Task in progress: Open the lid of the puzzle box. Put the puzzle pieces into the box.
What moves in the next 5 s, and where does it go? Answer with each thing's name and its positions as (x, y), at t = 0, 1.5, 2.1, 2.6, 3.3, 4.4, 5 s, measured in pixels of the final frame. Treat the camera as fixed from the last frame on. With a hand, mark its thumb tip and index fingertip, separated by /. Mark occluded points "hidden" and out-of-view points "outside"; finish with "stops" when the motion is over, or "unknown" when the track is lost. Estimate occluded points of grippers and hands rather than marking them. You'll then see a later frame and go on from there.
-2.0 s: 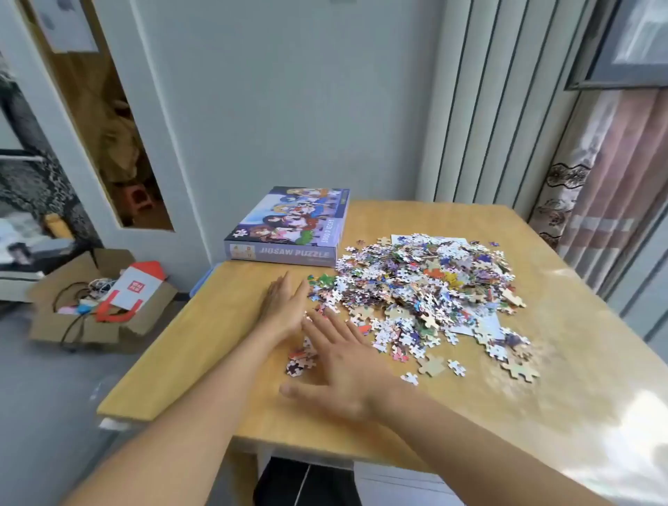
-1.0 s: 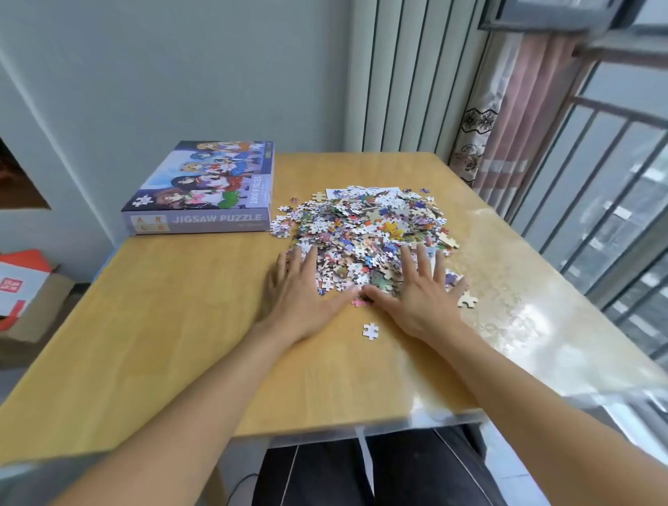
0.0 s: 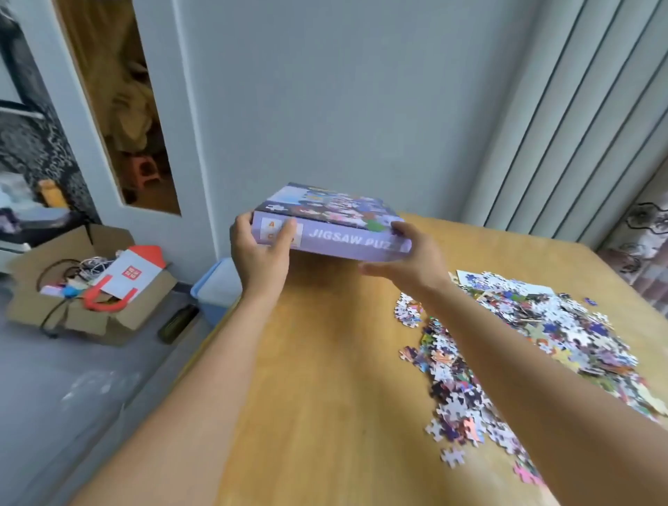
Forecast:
purple jigsaw puzzle box: (329, 221) (343, 322) (356, 274) (307, 276) (319, 281) (336, 277) (336, 276)
handful of puzzle pieces: hidden hidden hidden hidden hidden (577, 374) (561, 348)
left hand: (287, 220)/(265, 217) (402, 370)/(404, 314) (262, 246)/(283, 233) (216, 291)/(234, 270) (355, 329)/(353, 284) (332, 334)/(347, 307) (338, 340)/(350, 310)
right hand: (359, 268)/(390, 226) (460, 457)/(449, 428) (458, 277)/(484, 258) (382, 325)/(393, 280) (502, 413)/(516, 353) (550, 357)/(546, 343) (542, 338)/(538, 328)

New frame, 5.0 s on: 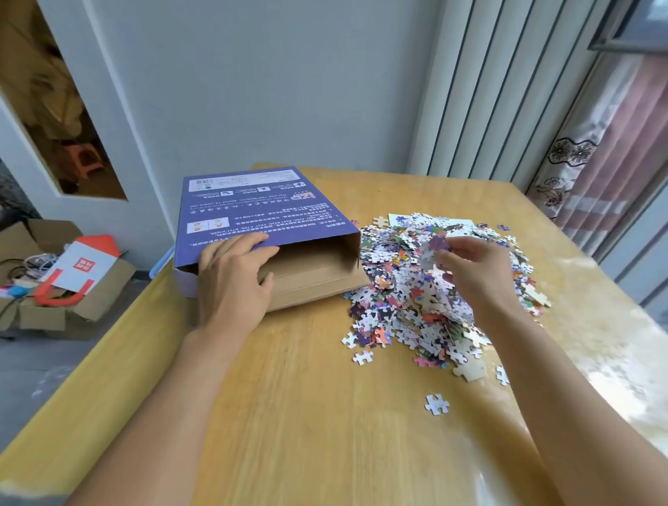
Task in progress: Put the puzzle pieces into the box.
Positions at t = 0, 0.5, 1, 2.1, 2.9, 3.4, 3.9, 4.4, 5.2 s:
purple jigsaw puzzle box: (261, 224) (256, 214) (260, 220) (255, 234) (253, 233) (251, 234) (243, 232) stops
handful of puzzle pieces: (435, 250) (297, 247) (305, 264) (305, 264) (305, 264) (305, 264) hidden hidden hidden
handful of puzzle pieces: hidden hidden hidden hidden hidden (429, 265) (292, 275) (270, 277) hidden
left hand: (264, 280)/(271, 251) (260, 277)/(267, 244) (265, 281)/(271, 253) (285, 311)/(280, 308) (321, 306)/(306, 312) (319, 304)/(307, 309) (272, 321)/(250, 320) (268, 323)/(247, 317) (231, 325)/(226, 307)
right hand: (439, 253)/(436, 245) (305, 251)/(309, 240) (402, 290)/(408, 269) (417, 294)/(417, 287) (392, 302)/(398, 263) (422, 266)/(428, 272) (281, 279)/(285, 275) (273, 285)/(271, 269) (259, 312)/(266, 314)

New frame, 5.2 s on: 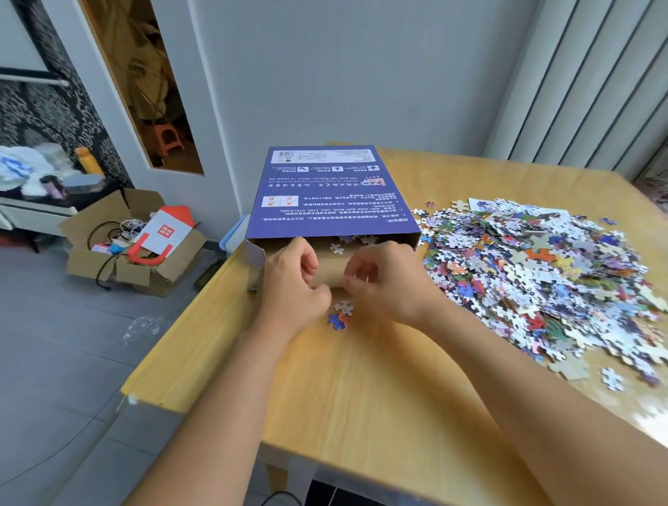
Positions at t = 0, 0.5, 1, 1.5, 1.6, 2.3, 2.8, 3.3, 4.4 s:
small cluster of blue, orange and white puzzle pieces: (339, 317) (340, 318) (358, 270) hidden hidden hidden hidden hidden hidden
handful of puzzle pieces: hidden hidden hidden hidden hidden hidden (457, 292) (457, 276) (347, 256)
handful of puzzle pieces: hidden hidden hidden hidden hidden hidden hidden (528, 294) (387, 251)
left hand: (315, 290)/(312, 272) (305, 274)/(315, 272) (307, 272)/(316, 270) (317, 278)/(324, 276) (333, 284)/(331, 283) (500, 328)/(473, 273) (467, 297)/(467, 293) (465, 283)/(462, 274) (353, 265)/(349, 259)
right hand: (343, 281)/(349, 284) (342, 325)/(346, 310) (358, 277)/(359, 271) (369, 271)/(367, 259) (411, 284)/(412, 275) (506, 296)/(500, 275) (505, 306)/(517, 268) (505, 307)/(519, 281) (379, 242)/(382, 239)

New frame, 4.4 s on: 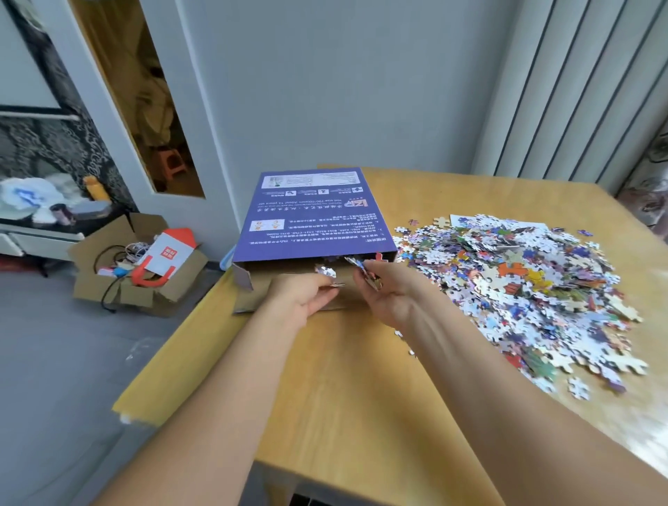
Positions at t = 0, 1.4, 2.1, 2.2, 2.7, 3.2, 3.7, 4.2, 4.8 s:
handful of puzzle pieces: (364, 270) (338, 270) (340, 273) (340, 273) hidden hidden hidden hidden hidden
left hand: (335, 283)/(330, 278) (336, 283)/(319, 277) (325, 287)/(332, 271) (323, 288)/(330, 275) (328, 295)/(341, 293) (329, 296)/(337, 295) (400, 270)/(390, 263) (495, 303)/(455, 252) (483, 298)/(459, 263)
right hand: (356, 261)/(359, 259) (346, 260)/(335, 251) (365, 271)/(360, 255) (374, 278)/(364, 262) (348, 299)/(348, 291) (340, 283)/(352, 284) (475, 317)/(489, 268) (524, 295)/(565, 250) (537, 294)/(545, 270)

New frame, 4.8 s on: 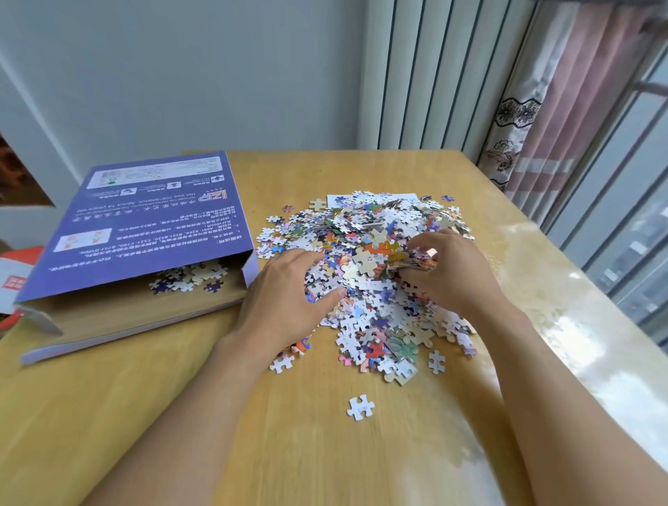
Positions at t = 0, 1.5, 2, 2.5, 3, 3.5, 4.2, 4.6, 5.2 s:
handful of puzzle pieces: (415, 259) (338, 269) (171, 295) hidden hidden hidden hidden hidden hidden
handful of puzzle pieces: hidden hidden hidden hidden hidden hidden hidden (396, 337) (395, 291)
left hand: (346, 287)/(324, 250) (326, 262)/(318, 254) (140, 329)/(117, 289) (142, 333)/(135, 346) (153, 338)/(147, 345) (154, 338)/(139, 344) (327, 347)/(307, 304) (338, 360)/(317, 315) (332, 328)/(311, 312)
right hand: (401, 269)/(407, 243) (340, 271)/(337, 265) (163, 292)/(174, 284) (194, 290)/(195, 290) (185, 300)/(196, 296) (146, 325)/(160, 320) (345, 412)/(372, 350) (385, 389)/(366, 308) (398, 288)/(391, 286)

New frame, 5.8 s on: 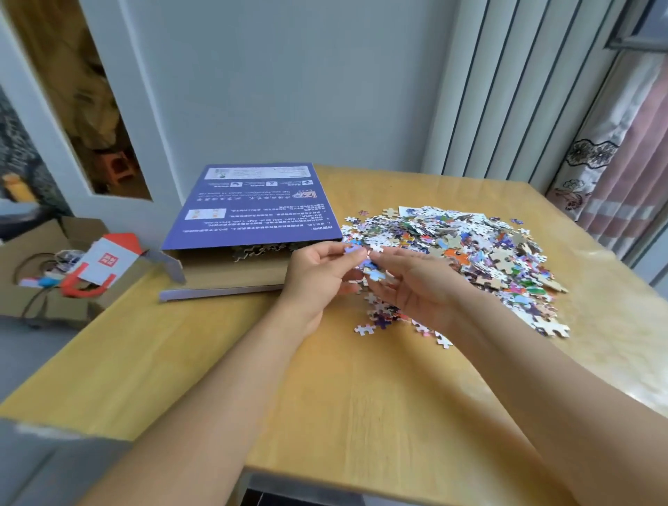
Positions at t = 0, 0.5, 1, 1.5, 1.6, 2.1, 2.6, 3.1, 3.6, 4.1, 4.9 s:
handful of puzzle pieces: (355, 254) (287, 262) hidden hidden hidden hidden hidden hidden hidden hidden hidden
handful of puzzle pieces: (376, 271) (311, 251) (284, 262) (285, 261) (285, 261) hidden hidden hidden hidden hidden hidden
handful of puzzle pieces: hidden hidden hidden hidden hidden hidden hidden hidden (436, 281) (447, 262) (290, 263)
left hand: (365, 251)/(361, 252) (285, 257)/(282, 255) (263, 265)/(264, 247) (256, 264)/(260, 257) (256, 272)/(259, 265) (259, 278)/(259, 283) (344, 284)/(342, 282) (408, 269)/(413, 262) (433, 304)/(418, 279) (427, 284)/(417, 257) (223, 245)/(232, 232)
right hand: (369, 259)/(374, 258) (308, 243)/(309, 240) (294, 263)/(293, 244) (321, 275)/(305, 256) (319, 274)/(301, 273) (287, 268)/(292, 274) (379, 345)/(366, 322) (439, 331)/(438, 265) (426, 288)/(431, 272) (445, 257)/(451, 251) (276, 260)/(284, 256)

